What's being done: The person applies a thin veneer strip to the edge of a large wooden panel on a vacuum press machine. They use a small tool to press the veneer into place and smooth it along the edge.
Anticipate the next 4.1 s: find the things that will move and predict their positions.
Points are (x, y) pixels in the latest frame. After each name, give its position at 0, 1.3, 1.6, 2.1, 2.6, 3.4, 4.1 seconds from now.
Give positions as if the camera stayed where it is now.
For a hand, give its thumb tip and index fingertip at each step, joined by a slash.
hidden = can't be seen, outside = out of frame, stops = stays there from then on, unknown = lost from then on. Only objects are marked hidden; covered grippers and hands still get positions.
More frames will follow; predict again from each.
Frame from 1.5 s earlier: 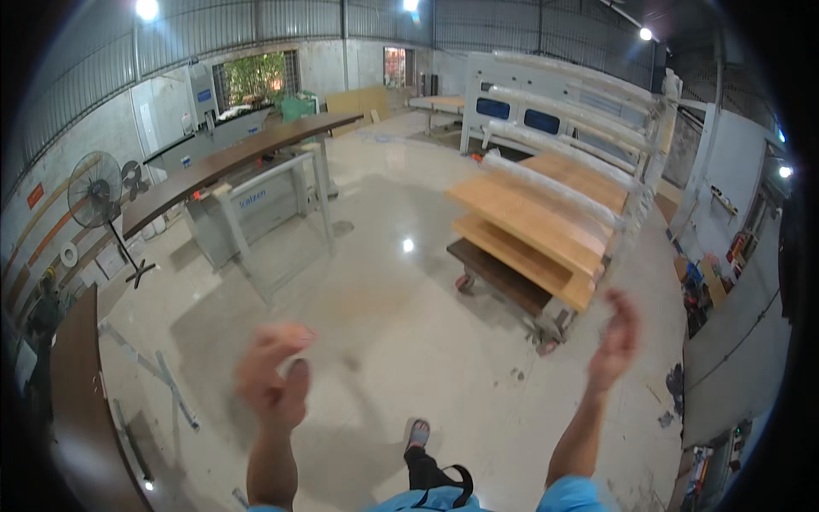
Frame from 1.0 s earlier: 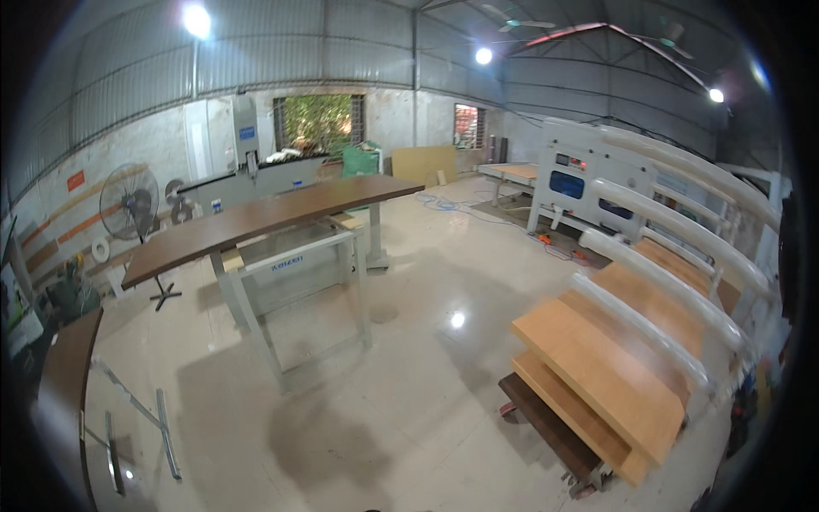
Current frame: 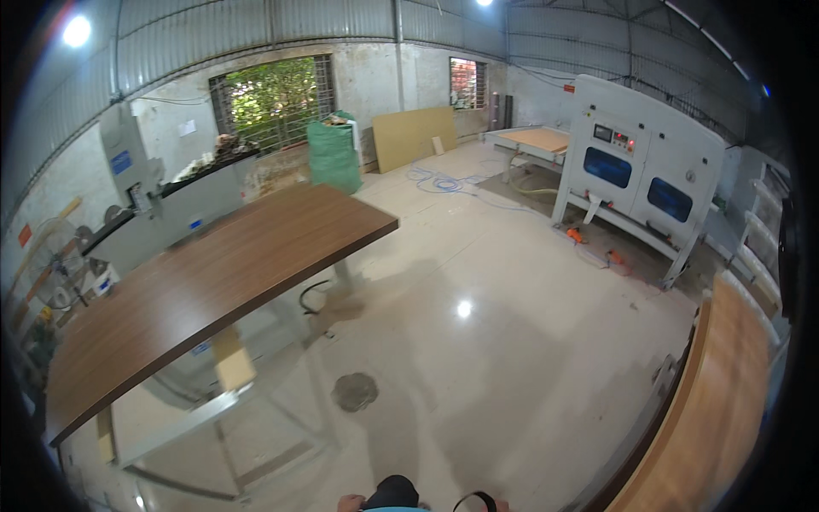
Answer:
left hand: (364, 497)/(362, 495) (424, 262)/(423, 267) (442, 205)/(443, 209) (447, 194)/(446, 198) (450, 167)/(450, 170) (445, 159)/(444, 161) (457, 143)/(457, 145)
right hand: (494, 493)/(491, 495) (497, 219)/(496, 221) (496, 236)/(496, 240) (497, 185)/(496, 188) (487, 179)/(487, 182) (495, 139)/(499, 139) (503, 143)/(506, 144)

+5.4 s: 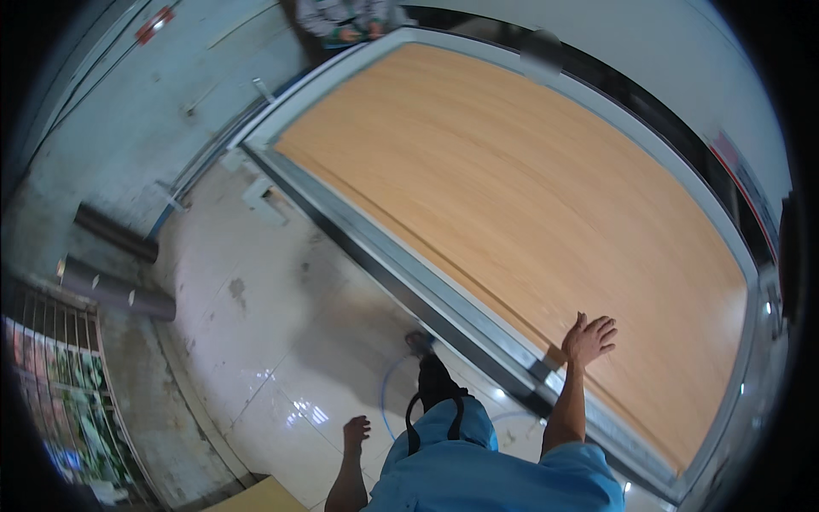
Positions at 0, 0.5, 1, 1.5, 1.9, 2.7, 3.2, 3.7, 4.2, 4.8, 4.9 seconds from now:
left hand: (361, 417)/(365, 415) (311, 374)/(315, 377) (267, 311)/(272, 316) (238, 271)/(242, 276) (226, 248)/(231, 254) (203, 295)/(210, 298) (200, 314)/(207, 315) (183, 330)/(191, 330) (206, 345)/(212, 344) (163, 380)/(167, 380) (164, 359)/(168, 360)
right hand: (583, 315)/(608, 318) (430, 198)/(456, 186) (412, 177)/(439, 179) (392, 163)/(411, 170) (322, 140)/(338, 133) (197, 216)/(196, 218) (197, 252)/(200, 251) (142, 297)/(142, 296) (176, 305)/(180, 301) (181, 291)/(187, 289) (186, 281)/(193, 280)

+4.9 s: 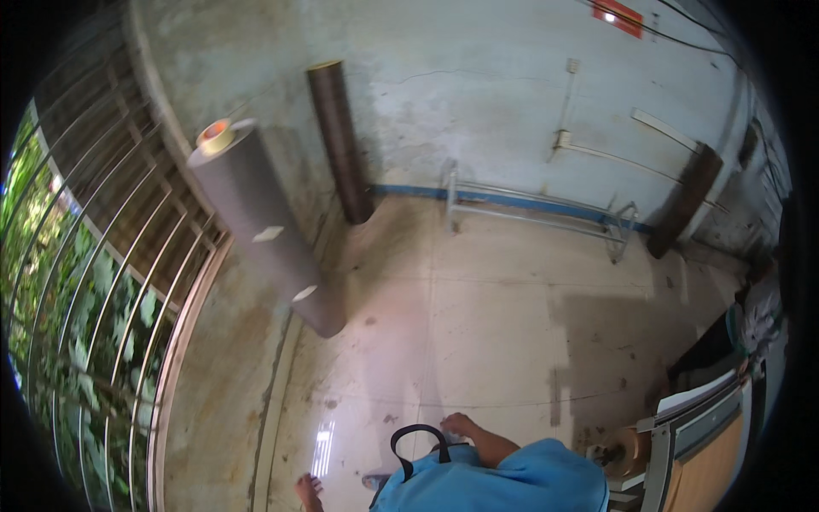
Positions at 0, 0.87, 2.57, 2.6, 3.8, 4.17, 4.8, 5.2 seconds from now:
left hand: (307, 473)/(311, 473) (473, 365)/(471, 363) (656, 337)/(652, 338) (656, 335)/(652, 336) (681, 404)/(679, 408) (671, 396)/(668, 402) (603, 370)/(600, 376) (609, 407)/(604, 413)
right hand: (437, 424)/(444, 426) (565, 408)/(561, 414) (631, 380)/(620, 384) (630, 379)/(619, 383) (632, 388)/(625, 385) (626, 379)/(621, 376) (561, 340)/(560, 337) (562, 370)/(557, 371)

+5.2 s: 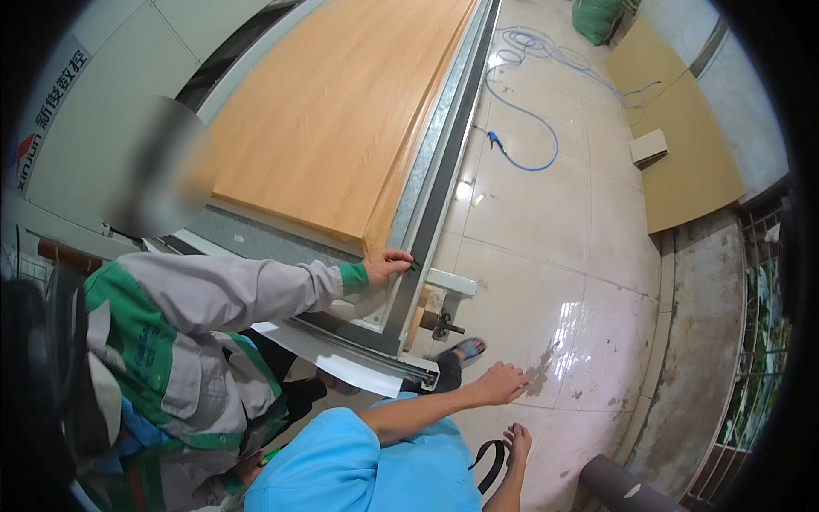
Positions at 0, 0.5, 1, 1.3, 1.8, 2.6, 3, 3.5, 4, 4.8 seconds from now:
left hand: (522, 393)/(523, 386) (595, 305)/(590, 303) (603, 225)/(597, 227) (576, 150)/(570, 153) (551, 92)/(547, 96) (523, 32)/(521, 36) (482, 15)/(478, 16) (434, 2)/outside stops
right hand: (516, 427)/(513, 425) (590, 376)/(586, 380) (609, 261)/(606, 267) (577, 173)/(574, 178) (527, 120)/(524, 127) (524, 33)/(524, 37) (527, 33)/(527, 37) (523, 12)/(524, 15) outside/(542, 4) outside

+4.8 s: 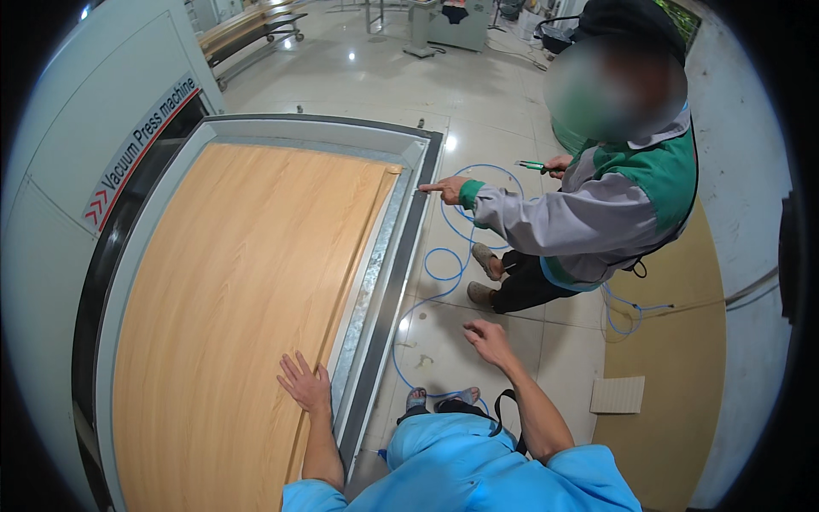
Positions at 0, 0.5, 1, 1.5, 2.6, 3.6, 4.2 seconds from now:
left hand: (317, 367)/(296, 353) (317, 375)/(295, 361) (312, 379)/(289, 369) (418, 394)/(407, 382) (631, 451)/(628, 450) outside outside
right hand: (468, 334)/(468, 326) (484, 371)/(485, 366) (499, 429)/(498, 428) (517, 467)/(511, 469) outside outside outside

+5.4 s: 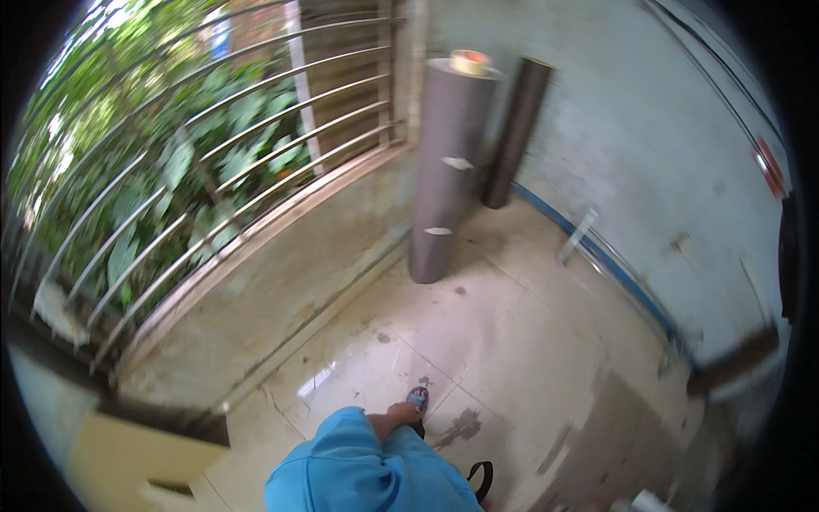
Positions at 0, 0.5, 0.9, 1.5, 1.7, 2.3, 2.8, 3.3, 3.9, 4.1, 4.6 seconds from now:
left hand: (421, 418)/(412, 414) (408, 370)/(405, 372) (377, 474)/(380, 480) outside outside outside outside outside unknown
right hand: (494, 478)/(492, 477) (537, 375)/(528, 376) (469, 360)/(467, 359) (403, 417)/(410, 418) (356, 425)/(358, 426) (280, 460)/(284, 460) outside outside unknown

